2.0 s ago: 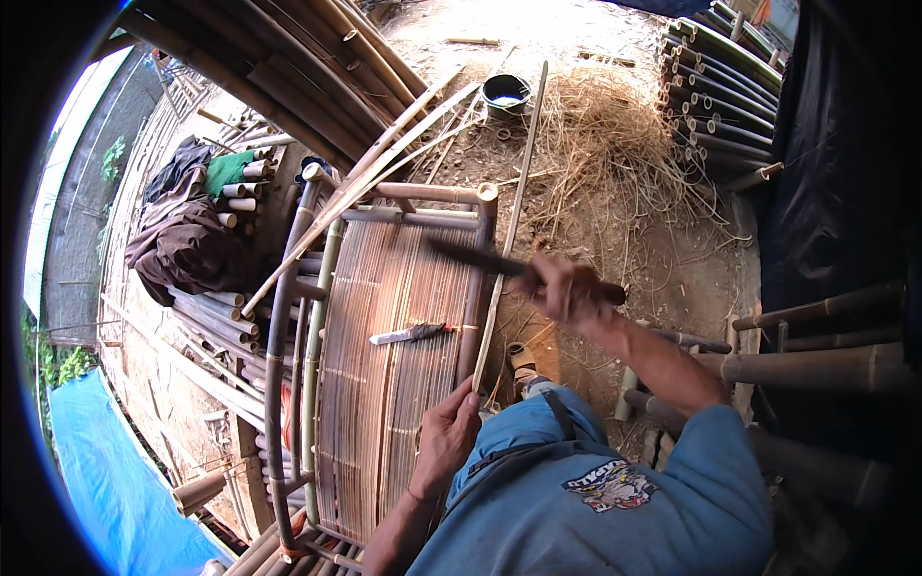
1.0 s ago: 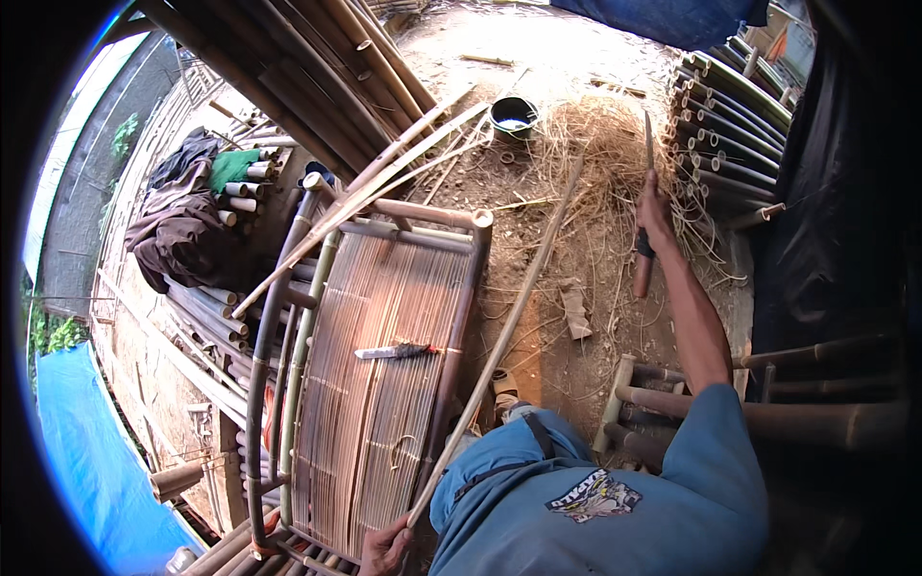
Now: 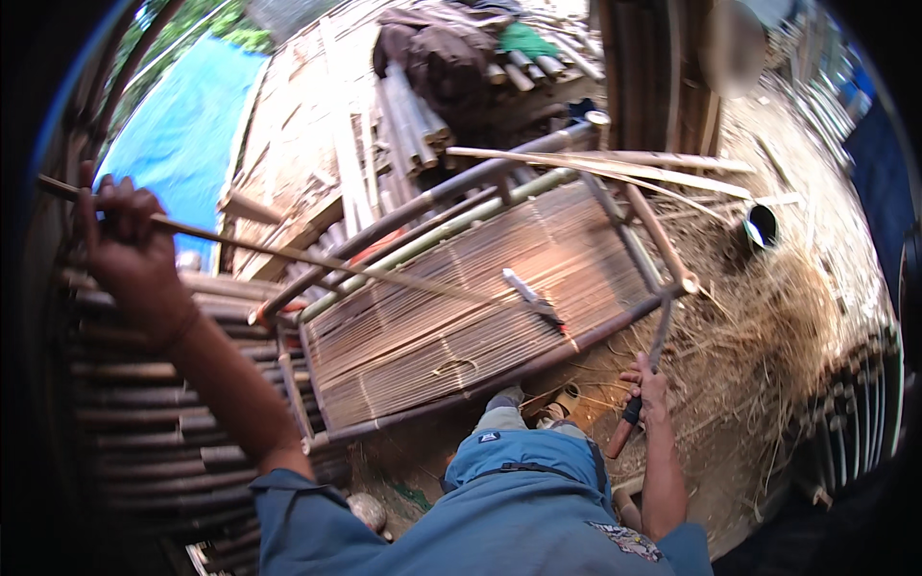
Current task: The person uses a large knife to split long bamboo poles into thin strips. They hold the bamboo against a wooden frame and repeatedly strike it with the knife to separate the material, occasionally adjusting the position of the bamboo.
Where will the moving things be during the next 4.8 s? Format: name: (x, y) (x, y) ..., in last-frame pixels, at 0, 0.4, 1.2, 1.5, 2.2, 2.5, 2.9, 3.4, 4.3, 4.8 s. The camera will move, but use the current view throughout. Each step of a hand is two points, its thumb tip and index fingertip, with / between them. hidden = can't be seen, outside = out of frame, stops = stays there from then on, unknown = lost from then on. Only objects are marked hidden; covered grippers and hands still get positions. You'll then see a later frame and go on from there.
large knife with wooden handle: (648, 367) (715, 300) (590, 186) (587, 204) (578, 219) (575, 210) (577, 212) (577, 211) (584, 203) (591, 255)
thin bamboo slat: (295, 255) (423, 303) (405, 262) (421, 257) (490, 230) (491, 217) (491, 218) (489, 219) (484, 226) (476, 234)
left hand: (93, 201)/(100, 172) (304, 295)/(309, 292) (361, 285)/(364, 287) (361, 284)/(343, 294) (488, 226)/(482, 237) (484, 214)/(473, 225) (484, 213)/(473, 225) (483, 216)/(471, 226) (487, 243)/(476, 226) (471, 235)/(464, 241)
right hand: (644, 353)/(636, 366) (730, 270)/(718, 276) (581, 164)/(583, 173) (573, 182)/(585, 196) (576, 231)/(582, 216) (571, 216)/(576, 204) (573, 218)/(580, 206) (575, 218)/(580, 207) (582, 205)/(589, 196) (588, 263)/(596, 251)

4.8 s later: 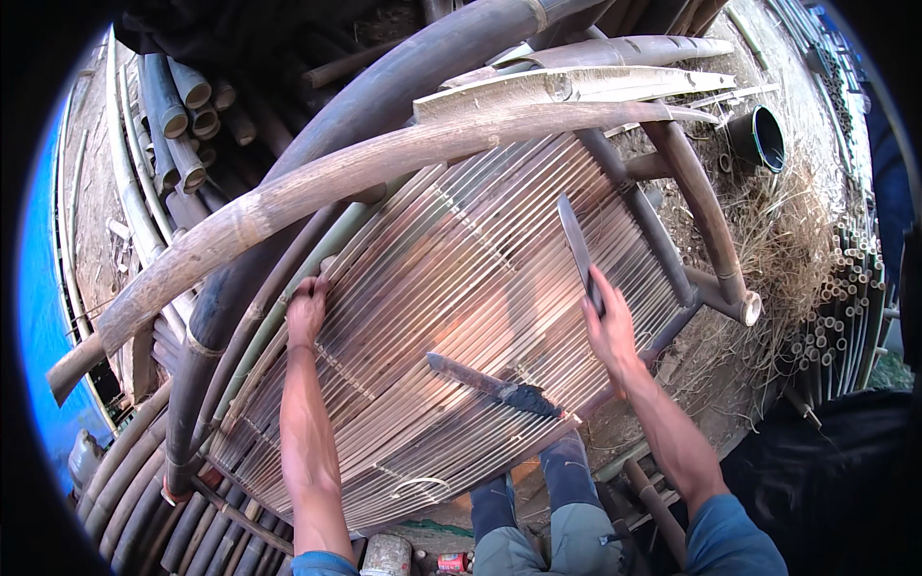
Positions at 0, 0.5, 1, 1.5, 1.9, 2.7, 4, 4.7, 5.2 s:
large knife with wooden handle: (588, 281) (599, 355) (613, 378) (645, 468) (669, 463) outside outside hidden hidden
long bamboo strip: (353, 167) (353, 167) (353, 167) (518, 127) (865, 272) hidden hidden hidden hidden
left hand: (324, 279)/(317, 285) (327, 270)/(324, 281) (377, 273)/(342, 251) (252, 286)/(278, 224) unknown
right hand: (584, 303)/(595, 269) (594, 373)/(606, 345) (605, 391)/(617, 367) (641, 467)/(637, 468) (659, 480)/(675, 448) outside/(689, 575) outside unknown

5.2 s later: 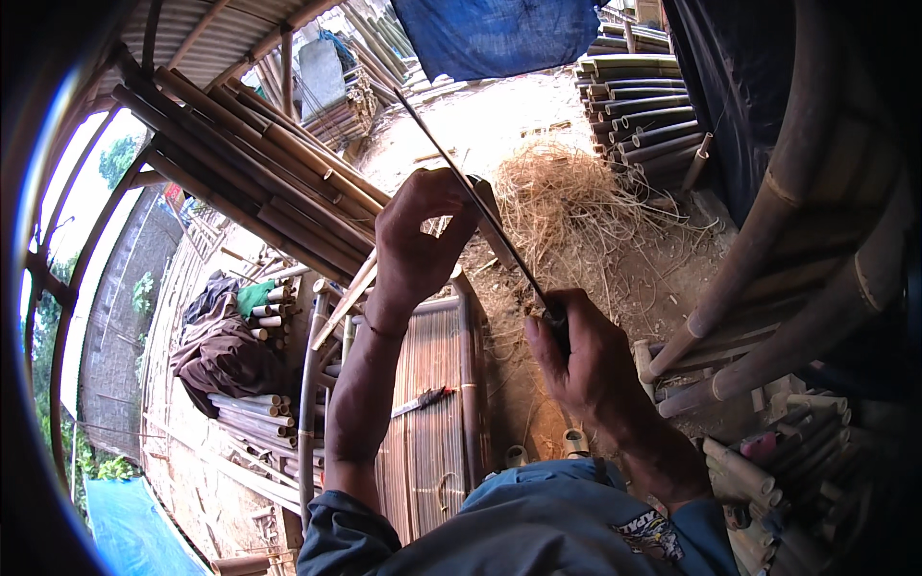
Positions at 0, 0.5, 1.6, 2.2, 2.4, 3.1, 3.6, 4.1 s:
large knife with wooden handle: (513, 255) (510, 197) (510, 184) (414, 121) (424, 103) (473, 61) (468, 63) (471, 182)
long bamboo strip: (493, 226) (475, 195) (467, 178) (386, 148) (395, 119) (446, 86) (435, 94) (428, 96)
left hand: (477, 211)/(466, 184) (544, 93)/(511, 98) (541, 115)/(520, 109) (383, 39)/(384, 47) outside (432, 10)/(425, 14) (427, 5)/(421, 10) (437, 106)/(425, 89)
right hand: (530, 326)/(547, 310) (511, 232)/(534, 244) (511, 222)/(536, 224) (419, 143)/(446, 146) (428, 126)/(460, 133) (477, 80)/(497, 84) (467, 77)/(486, 76) (460, 191)/(480, 192)

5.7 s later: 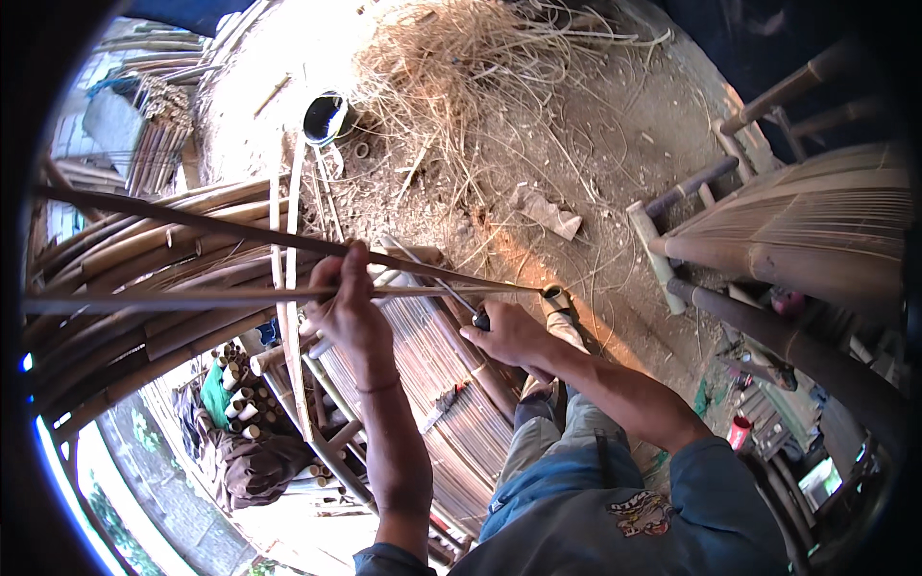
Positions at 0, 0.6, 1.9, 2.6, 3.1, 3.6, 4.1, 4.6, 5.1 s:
large knife with wooden handle: (458, 300) (504, 295) (260, 506) (391, 427) (391, 448) (222, 427) (410, 342) (639, 379) (556, 387)
long bamboo strip: (288, 297) (401, 301) (249, 550) (377, 422) (366, 436) (236, 441) (288, 574) outside (482, 520)
narrow split bamboo strip: (295, 242) (347, 323) hidden (191, 379) (357, 374) (389, 372) stops
left hand: (354, 243)/(355, 269) (307, 269)/(304, 264) unknown
right hand: (469, 328)/(489, 319) (509, 312)/(515, 305) (281, 527)/(254, 488) (390, 440)/(393, 437) (386, 455)/(387, 446) (254, 465)/(252, 435) (466, 403)/(446, 377) (667, 431)/(664, 378) (551, 420)/(565, 408)

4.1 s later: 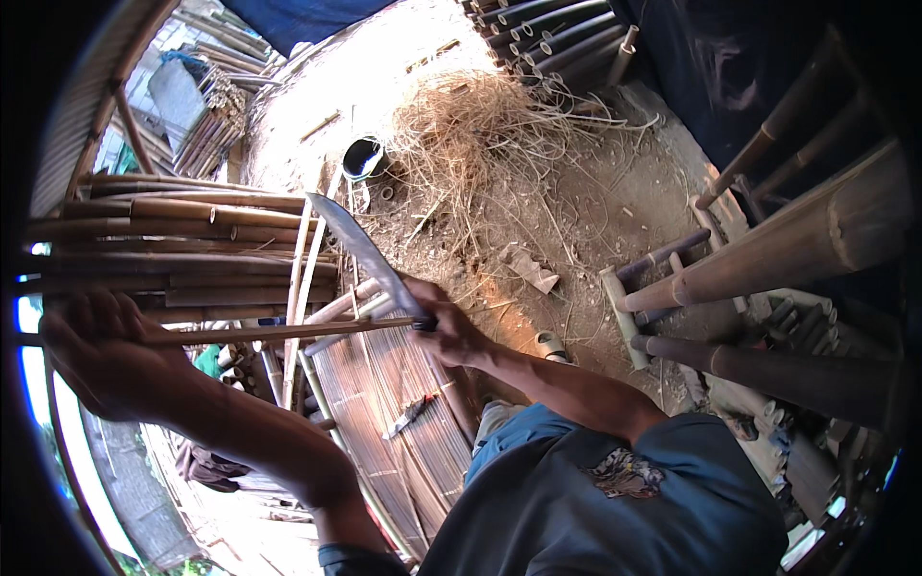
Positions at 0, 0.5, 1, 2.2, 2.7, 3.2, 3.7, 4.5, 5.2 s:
large knife with wooden handle: (392, 284) (529, 321) (479, 334) (553, 299) (513, 271) (472, 274) (484, 261) (363, 412) (371, 462)
long bamboo strip: (281, 331) (342, 338) (399, 319) (444, 209) (475, 217) (452, 215) (362, 303) (374, 445) (349, 458)
left hand: (49, 320)/(77, 301) (175, 401)/(249, 376) (267, 425)/(324, 382) (319, 212)/(365, 207) (411, 174)/(423, 190) (366, 187)/(391, 205) (247, 440)/(253, 415) (399, 496)/(412, 485) (387, 494)/(404, 497)
right hand: (418, 334)/(409, 314) (552, 362)/(551, 327) (472, 354)/(485, 352) (549, 300)/(561, 303) (509, 276)/(516, 277) (491, 282)/(496, 277) (473, 267)/(472, 272) (362, 429)/(377, 428) (362, 454)/(372, 428)

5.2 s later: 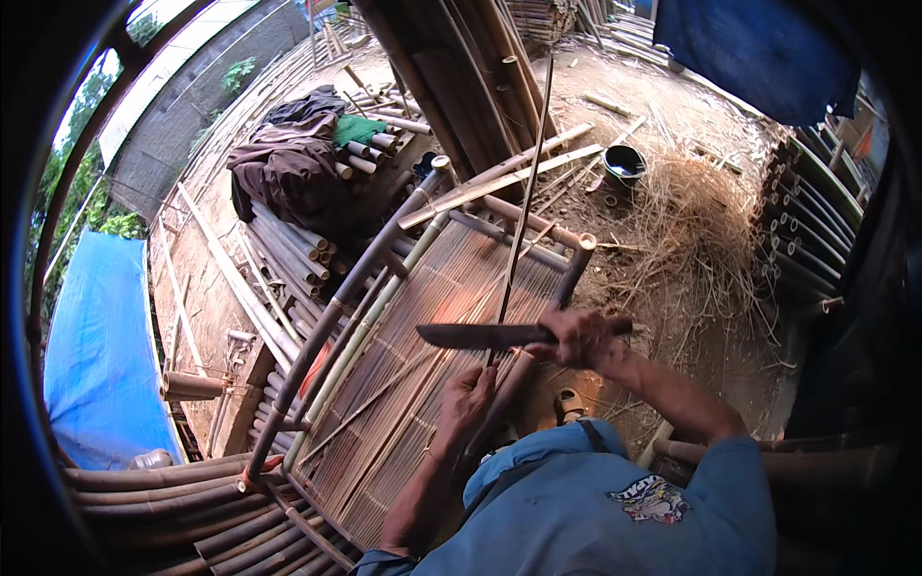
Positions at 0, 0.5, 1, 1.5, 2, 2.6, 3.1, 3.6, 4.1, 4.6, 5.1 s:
large knife with wooden handle: (521, 334) (562, 311) (658, 224) (795, 218) (610, 306) (599, 313) (647, 261) (737, 212) (605, 295) (607, 287) (637, 255)
long bamboo strip: (503, 310) (528, 319) (582, 311) (587, 327) (584, 280) (581, 294) (600, 294) (605, 323) (581, 278) (582, 306) (589, 309)
left hand: (492, 371)/(494, 388) (499, 397)/(496, 410) (495, 441)/(500, 439) (425, 489)/(431, 491) (544, 341)/(549, 358) (541, 370)/(548, 361) (525, 411)/(533, 401) (455, 480)/(468, 477) (524, 353)/(536, 372) (525, 376)/(546, 378) (504, 425)/(528, 420)
right hand: (537, 320)/(556, 315) (569, 319)/(586, 313) (657, 249)/(669, 262) (777, 202)/(775, 235) (611, 325)/(626, 327) (601, 332)/(616, 325) (649, 287)/(652, 302) (743, 225)/(746, 245) (612, 310)/(630, 309) (607, 297)/(625, 302) (642, 266)/(659, 274)

